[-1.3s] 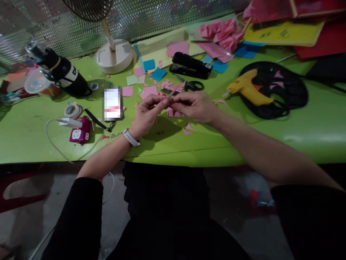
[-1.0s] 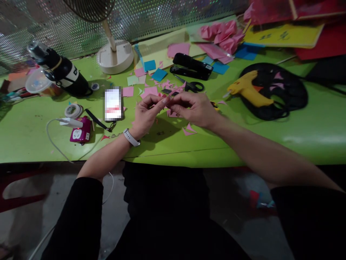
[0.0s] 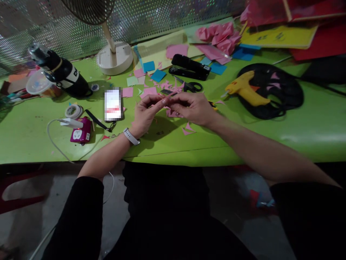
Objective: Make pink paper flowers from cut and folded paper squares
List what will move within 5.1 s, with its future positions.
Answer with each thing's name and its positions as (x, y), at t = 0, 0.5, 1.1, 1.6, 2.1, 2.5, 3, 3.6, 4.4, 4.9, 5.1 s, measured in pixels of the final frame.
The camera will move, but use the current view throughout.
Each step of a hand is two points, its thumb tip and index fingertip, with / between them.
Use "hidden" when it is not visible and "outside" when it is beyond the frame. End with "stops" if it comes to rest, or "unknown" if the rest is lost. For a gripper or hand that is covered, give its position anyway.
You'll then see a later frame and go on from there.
small folded pink paper cutout: (167, 99) (172, 99) (168, 99) (169, 98) (169, 97) (168, 98) (170, 99) (172, 100) stops

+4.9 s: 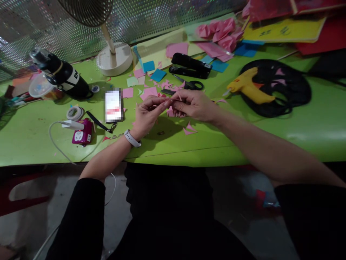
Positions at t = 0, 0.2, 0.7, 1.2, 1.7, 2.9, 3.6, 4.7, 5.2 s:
right hand: (166, 106)/(170, 108) (167, 107)/(171, 108) (169, 107)/(170, 108) (168, 109)/(170, 108) (166, 108)/(168, 106) (166, 107)/(169, 106) (168, 102)/(172, 103) (173, 95)/(177, 94) (170, 100)/(172, 100)

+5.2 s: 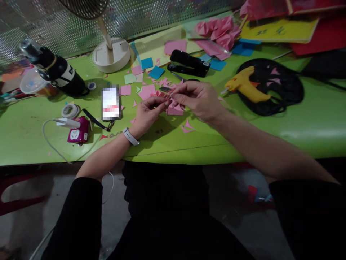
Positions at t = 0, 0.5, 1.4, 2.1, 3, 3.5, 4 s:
left hand: (172, 102)/(168, 103) (166, 97)/(167, 102) (165, 96)/(169, 101) (171, 101)/(173, 102) (165, 96)/(167, 97) (168, 99)/(168, 97) (168, 100)/(168, 99)
right hand: (168, 97)/(171, 98) (168, 95)/(172, 95) (171, 94)/(173, 95) (174, 89)/(178, 90) (167, 97)/(172, 99) (168, 97)/(172, 99) (167, 101)/(171, 103)

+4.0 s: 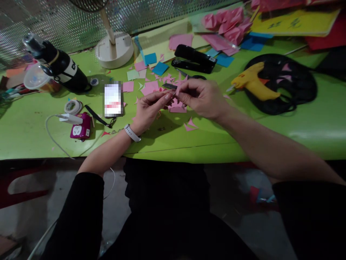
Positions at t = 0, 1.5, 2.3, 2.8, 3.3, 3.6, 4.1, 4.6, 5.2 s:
left hand: (171, 96)/(171, 96) (172, 96)/(169, 97) (171, 94)/(166, 99) (171, 94)/(166, 100) (169, 95)/(167, 100) (171, 96)/(167, 99) (169, 96)/(168, 98) (169, 93)/(164, 101) (169, 93)/(165, 98)
right hand: (170, 98)/(174, 99) (169, 102)/(173, 103) (168, 101)/(172, 103) (168, 104)/(172, 103) (169, 104)/(170, 104) (167, 104)/(170, 107) (168, 99)/(172, 102) stops

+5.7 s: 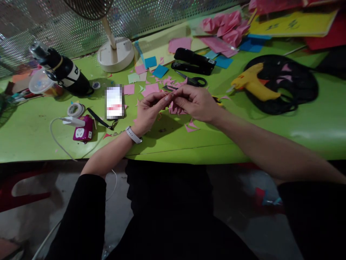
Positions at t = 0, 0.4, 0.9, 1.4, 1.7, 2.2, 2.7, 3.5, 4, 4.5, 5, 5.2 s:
small folded pink paper cutout: (172, 95) (172, 95) (171, 96) (169, 91) (174, 95) (169, 102) (177, 95) (176, 92) (173, 88) (170, 92) stops
left hand: (171, 97)/(167, 97) (171, 97)/(167, 99) (172, 98)/(166, 100) (165, 88)/(161, 94) (172, 94)/(166, 102) (169, 91)/(167, 98) (179, 103)/(177, 104) (173, 97)/(173, 101) (167, 94)/(168, 95) (168, 94)/(168, 93) (169, 95)/(169, 94) (169, 96)/(168, 96)
right hand: (168, 101)/(171, 103) (168, 102)/(170, 102) (169, 101)/(170, 104) (181, 83)/(182, 86) (182, 98)/(184, 101) (169, 107)/(173, 107) (176, 86)/(179, 91) (177, 86)/(179, 88) (178, 85)/(180, 88) (171, 98)/(171, 101) stops

